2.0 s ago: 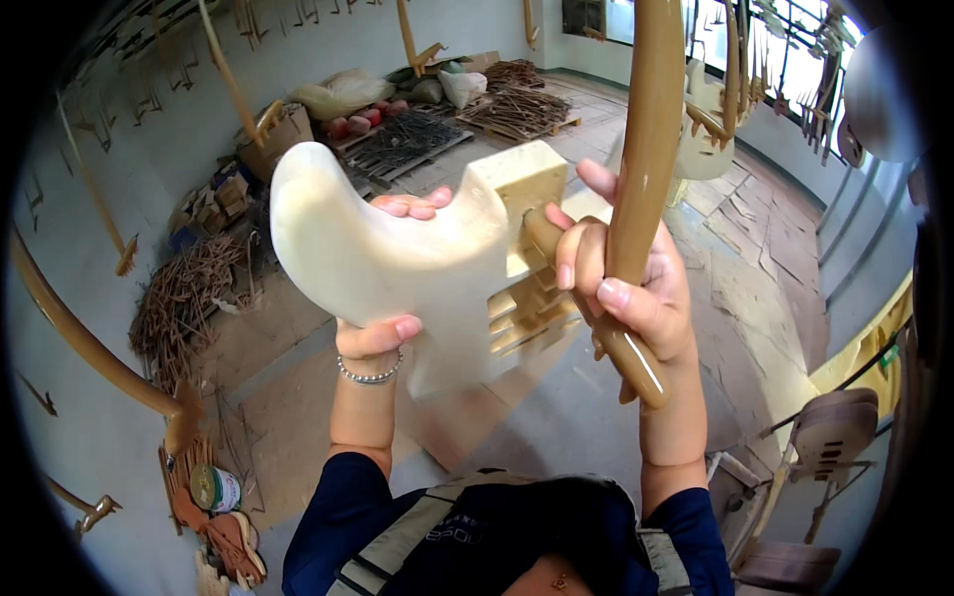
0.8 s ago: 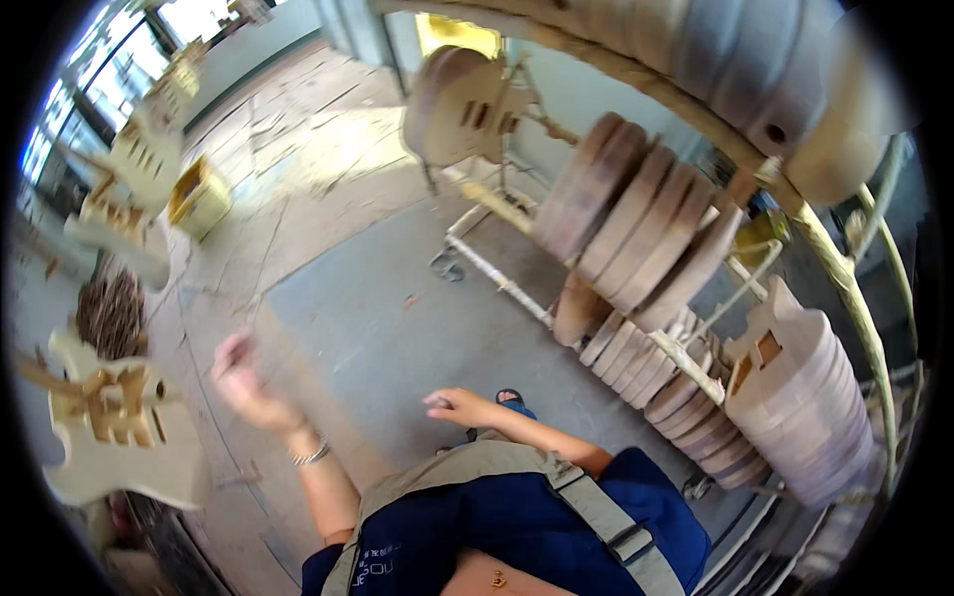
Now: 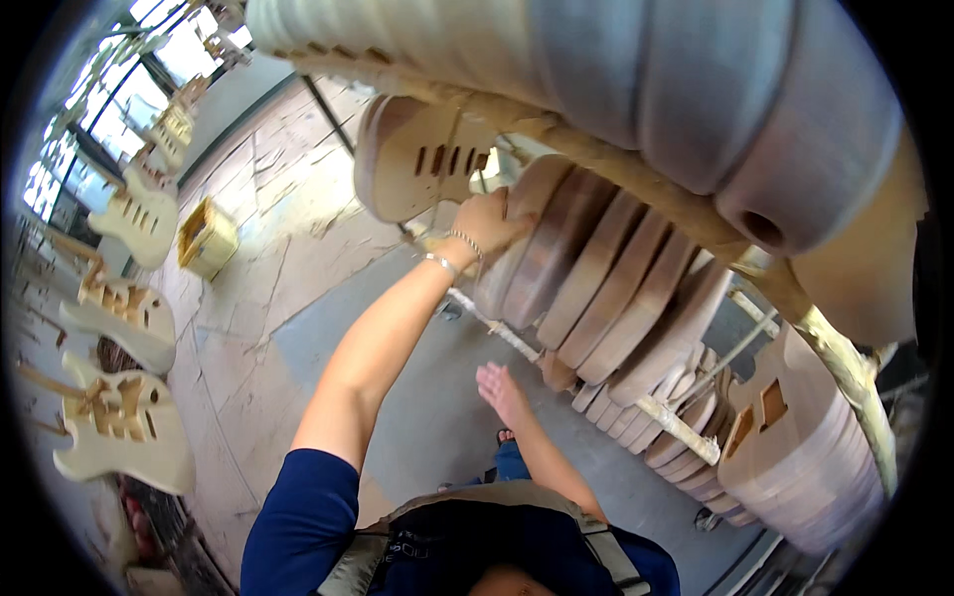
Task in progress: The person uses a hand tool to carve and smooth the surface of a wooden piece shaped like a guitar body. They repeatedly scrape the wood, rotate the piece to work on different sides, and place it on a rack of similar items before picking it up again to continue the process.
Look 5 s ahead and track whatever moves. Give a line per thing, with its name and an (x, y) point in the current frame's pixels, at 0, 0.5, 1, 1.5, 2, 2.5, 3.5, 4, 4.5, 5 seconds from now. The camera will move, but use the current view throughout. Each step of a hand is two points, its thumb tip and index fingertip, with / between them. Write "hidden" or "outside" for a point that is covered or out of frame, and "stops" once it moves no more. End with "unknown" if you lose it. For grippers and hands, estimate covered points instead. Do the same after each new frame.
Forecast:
cream guitar body with gray streak: (514, 238) (410, 357) (303, 545) outside hidden hidden (121, 487) stops
pinkish slotted guitar body: (555, 246) (555, 246) (555, 246) (555, 246) (555, 246) (555, 246) (555, 246) (555, 245) (469, 341) (308, 528)
tan coated hanging hook: hidden hidden hidden (130, 576) outside (147, 582) (79, 438) stops
left hand: (530, 221)/(500, 209) (358, 474)/(337, 437) outside/(244, 582) outside unknown
right hand: (508, 368)/(489, 365) (468, 357)/(451, 345) (352, 501)/(317, 469) unknown

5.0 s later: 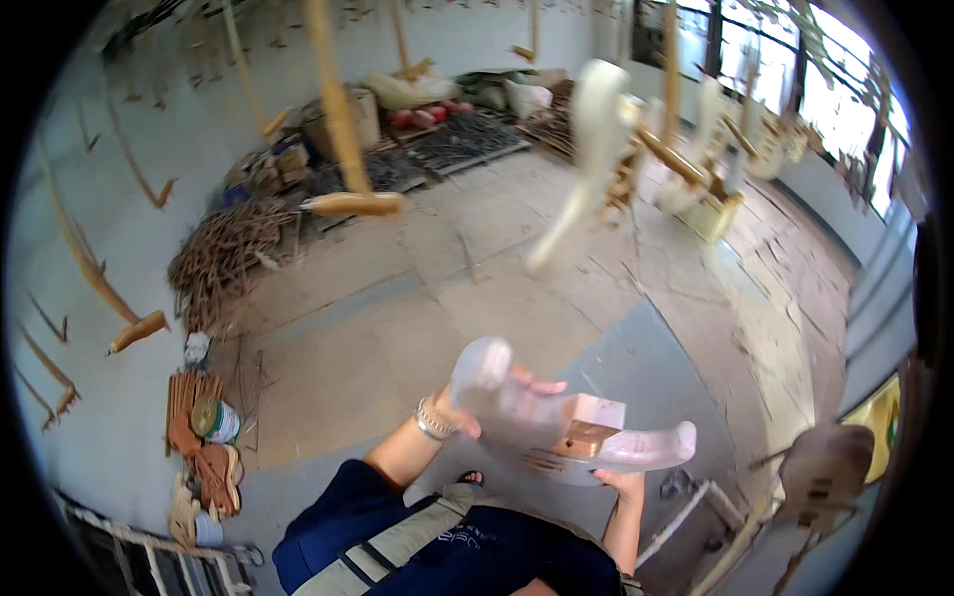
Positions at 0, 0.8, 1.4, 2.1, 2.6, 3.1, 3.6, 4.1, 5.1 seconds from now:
pinkish slotted guitar body: (566, 425) (339, 297) (418, 224) (472, 200) (575, 191) stops
pale wooden guitar body: outside outside outside outside outside outside (641, 562) (573, 435) (310, 319)
tan coated hanging hook: (361, 200) (410, 199) (474, 211) (517, 228) (612, 140) stops
tan coated hanging hook: (139, 328) (139, 328) (139, 328) (139, 328) (139, 328) (139, 328) (139, 328) (139, 328) (392, 167)
left hand: (482, 444)/(532, 380) (301, 315)/(284, 262) (345, 220)/(352, 151) (393, 175)/(400, 122) (735, 566)/(767, 546) outside (588, 516)/(611, 498) (499, 423)/(570, 335) (288, 351)/(273, 297)
right hand: (594, 475)/(611, 437) (452, 214)/(477, 189) (483, 241)/(516, 235) (501, 260)/(539, 224) (599, 538)/(615, 537) outside/(641, 593) (607, 573)/(610, 559) (585, 490)/(607, 454) (456, 176)/(456, 148)

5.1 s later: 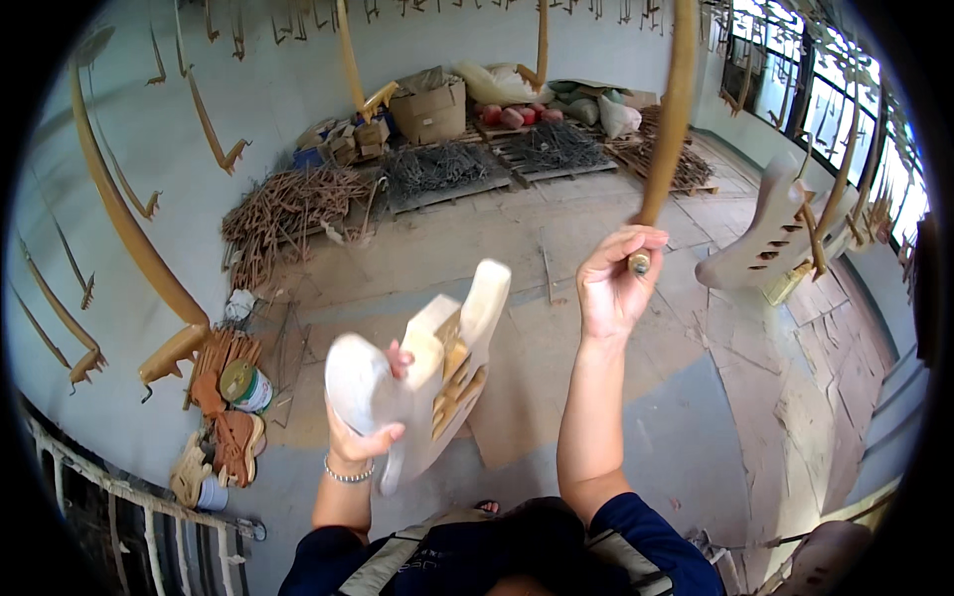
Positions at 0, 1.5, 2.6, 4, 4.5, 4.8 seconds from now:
pale wooden guitar body: (425, 380) (757, 235) stops
pale wooden guitar body: hidden hidden outside (412, 402) (437, 283) (497, 278)
tan coated hanging hook: (641, 250) (799, 251) stops
tan coated hanging hook: (191, 337) hidden hidden (504, 301) (576, 318) (593, 304)
left hand: (402, 430)/(380, 350) (515, 269)/(515, 227) unknown
right hand: (658, 250)/(651, 208) (596, 496)/(617, 486) outside (555, 290)/(535, 214) (539, 300)/(607, 283) (564, 279)/(621, 253)

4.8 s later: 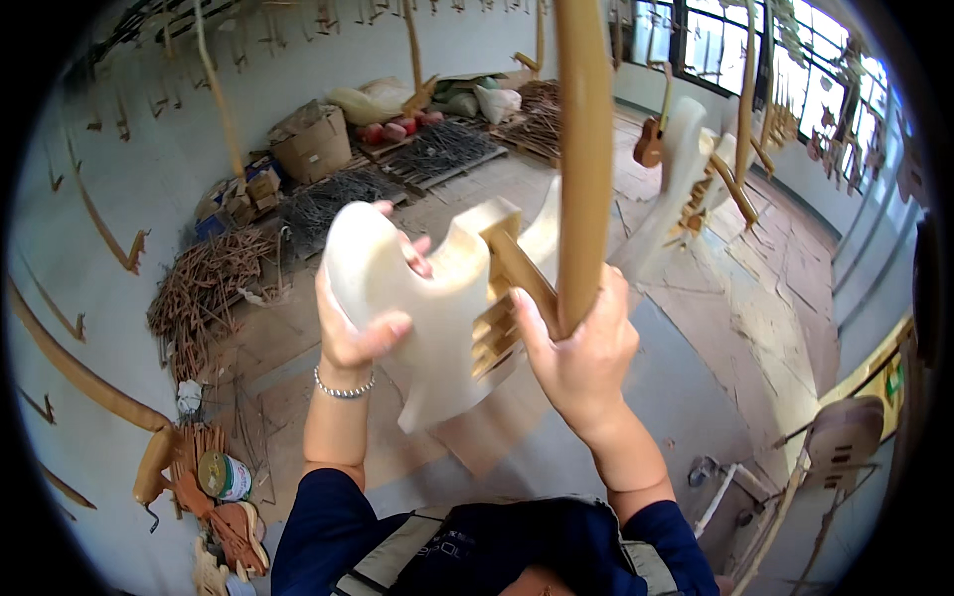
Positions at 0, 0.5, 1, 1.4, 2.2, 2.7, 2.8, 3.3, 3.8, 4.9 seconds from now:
pale wooden guitar body: (447, 305) (691, 208) stops
pale wooden guitar body: hidden hidden hidden outside (672, 589) (479, 479) (431, 464) (332, 439) (380, 379) (590, 329)
tan coated hanging hook: (574, 320) (724, 261) stops
tan coated hanging hook: (164, 432) (164, 432) (164, 432) (164, 432) (164, 432) (164, 432) (164, 432) (425, 466) (547, 501) (723, 278)
left hand: (405, 322)/(380, 205) (391, 272)/(369, 212) outside unknown
right hand: (527, 297)/(578, 259) (592, 416)/(648, 388) outside outside outside (604, 435)/(601, 403) (574, 366)/(517, 342) (462, 397)/(483, 323) (505, 403)/(565, 361) (611, 580)/(631, 573)

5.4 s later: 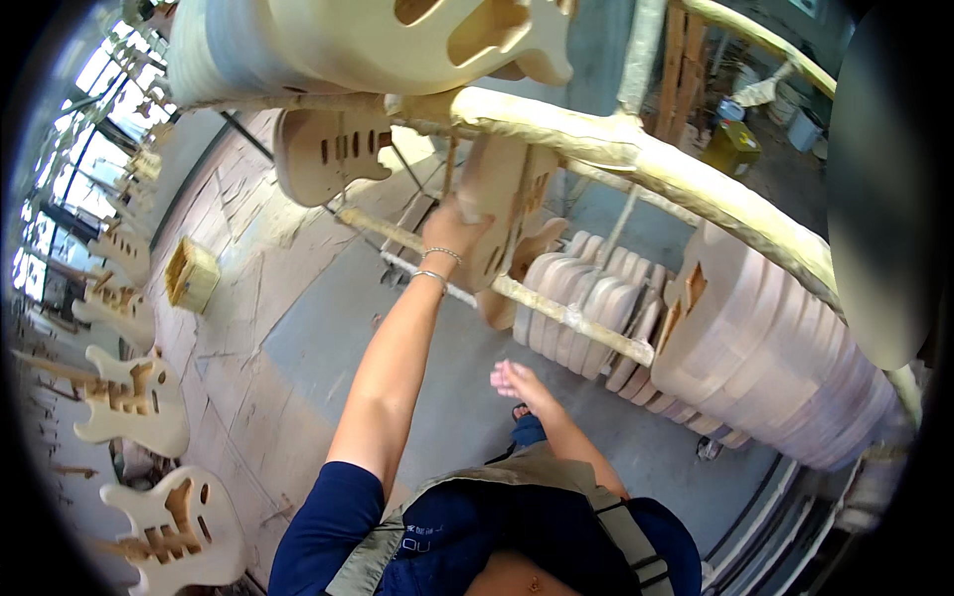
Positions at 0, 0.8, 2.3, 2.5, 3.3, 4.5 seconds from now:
pale wooden guitar body: (499, 209) (377, 438) outside outside outside (148, 436)
pale slotted guitar body: (693, 298) hidden hidden hidden hidden (675, 318)
left hand: (491, 221)/(464, 202) (391, 563)/(329, 524) unknown
right hand: (505, 362)/(497, 366) (420, 349)/(385, 341) outside outside outside (617, 424)/(615, 417)

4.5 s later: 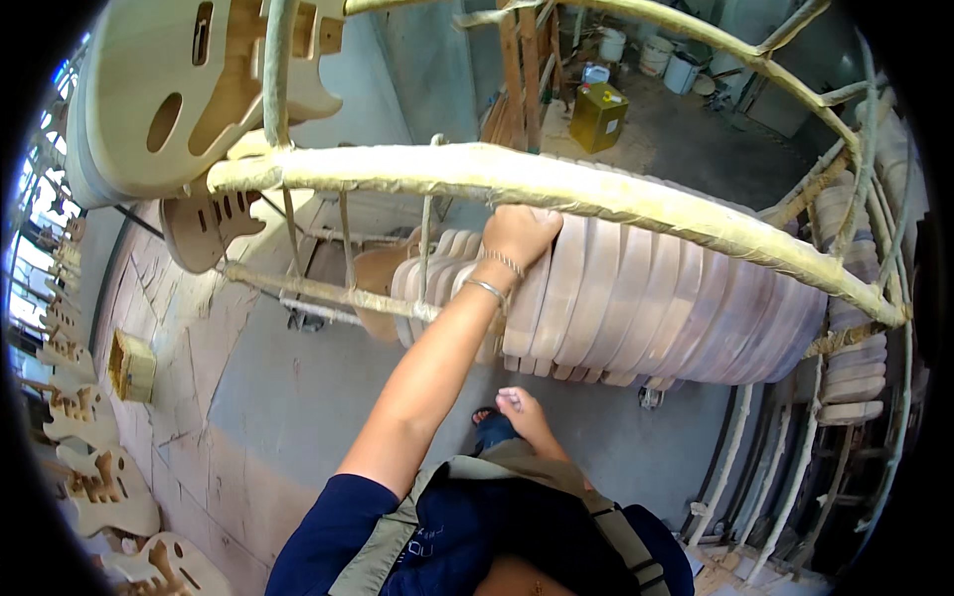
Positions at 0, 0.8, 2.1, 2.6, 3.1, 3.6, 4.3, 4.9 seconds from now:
pale slotted guitar body: (514, 283) (422, 400) hidden hidden hidden hidden hidden hidden
pinkish wooden guitar body: (558, 291) (558, 291) (558, 291) (558, 291) (558, 291) (558, 291) (535, 283) (424, 474)
left hand: (555, 216)/(532, 209) (397, 532)/(371, 499) unknown
right hand: (502, 398)/(502, 392) (465, 400)/(460, 377) unknown

